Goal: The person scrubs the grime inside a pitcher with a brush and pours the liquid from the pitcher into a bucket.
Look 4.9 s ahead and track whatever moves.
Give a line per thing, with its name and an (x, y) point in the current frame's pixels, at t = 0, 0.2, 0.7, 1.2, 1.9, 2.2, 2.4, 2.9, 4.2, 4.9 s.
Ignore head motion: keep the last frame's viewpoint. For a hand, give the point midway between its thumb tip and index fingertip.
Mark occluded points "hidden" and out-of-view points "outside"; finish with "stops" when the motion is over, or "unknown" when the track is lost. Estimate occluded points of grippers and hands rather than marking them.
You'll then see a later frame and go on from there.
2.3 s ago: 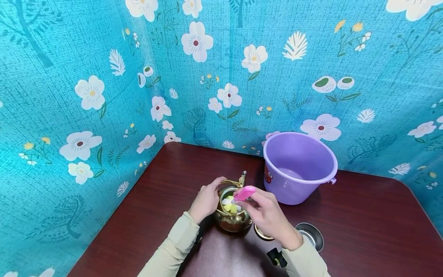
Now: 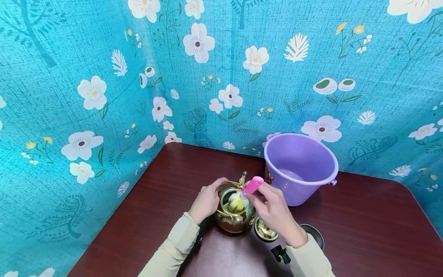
pink-handled sponge brush: (247, 191) (247, 190) (245, 188) (242, 186) (246, 186) (251, 184) (252, 183) (248, 177) (232, 184) (228, 194)
right hand: (248, 193) (249, 192) (247, 190) (242, 188) (247, 184) (254, 180) (255, 179) (250, 174) (231, 183) (227, 195)

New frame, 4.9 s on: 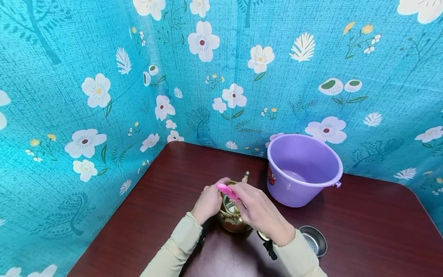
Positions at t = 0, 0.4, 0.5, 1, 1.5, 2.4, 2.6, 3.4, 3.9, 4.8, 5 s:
pink-handled sponge brush: (231, 195) (235, 199) (236, 201) (242, 203) (245, 201) (248, 199) stops
right hand: (231, 195) (234, 200) (234, 201) (242, 202) (243, 202) (247, 201) (248, 201) (249, 200) stops

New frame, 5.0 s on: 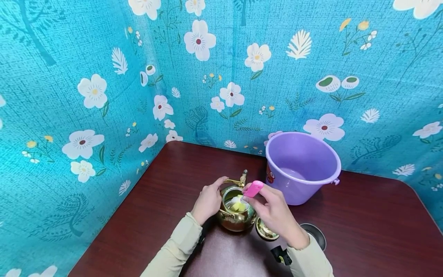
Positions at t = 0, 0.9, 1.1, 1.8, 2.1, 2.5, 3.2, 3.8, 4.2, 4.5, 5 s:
pink-handled sponge brush: (248, 195) (244, 201) (244, 203) (246, 204) (247, 202) (249, 199) (251, 193) stops
right hand: (247, 196) (243, 203) (244, 204) (245, 205) (247, 204) (249, 203) (252, 195) stops

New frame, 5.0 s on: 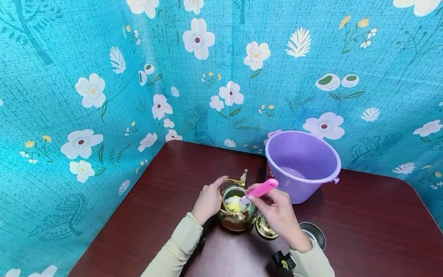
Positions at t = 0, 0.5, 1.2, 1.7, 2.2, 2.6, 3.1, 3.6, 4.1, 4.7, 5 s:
pink-handled sponge brush: (253, 194) (254, 194) (254, 192) (254, 190) (253, 189) (252, 188) (250, 186) (256, 184) stops
right hand: (252, 195) (254, 194) (255, 193) (254, 190) (253, 188) (251, 187) (252, 185) (261, 180) (264, 177) (258, 175) (256, 176)

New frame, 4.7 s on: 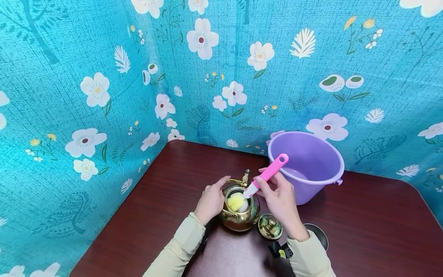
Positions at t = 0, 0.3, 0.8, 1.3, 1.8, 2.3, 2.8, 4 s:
pink-handled sponge brush: (258, 182) (258, 182) (257, 185) (254, 184) (253, 183) (251, 181) (249, 180) (246, 187)
right hand: (261, 175) (259, 177) (256, 181) (254, 181) (253, 179) (251, 178) (249, 179) (245, 186)

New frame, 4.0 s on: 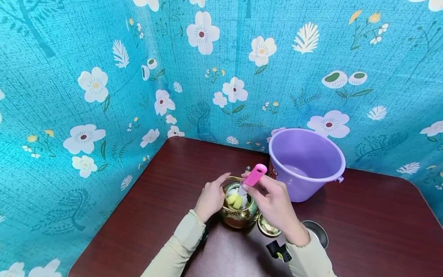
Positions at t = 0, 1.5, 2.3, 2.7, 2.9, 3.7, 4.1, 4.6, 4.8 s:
pink-handled sponge brush: (247, 185) (254, 182) (251, 180) (248, 181) (247, 182) (258, 185) (263, 187) (265, 186) (269, 187)
right hand: (246, 183) (252, 182) (250, 179) (247, 181) (246, 182) (259, 183) (264, 185) (268, 185) (271, 185)

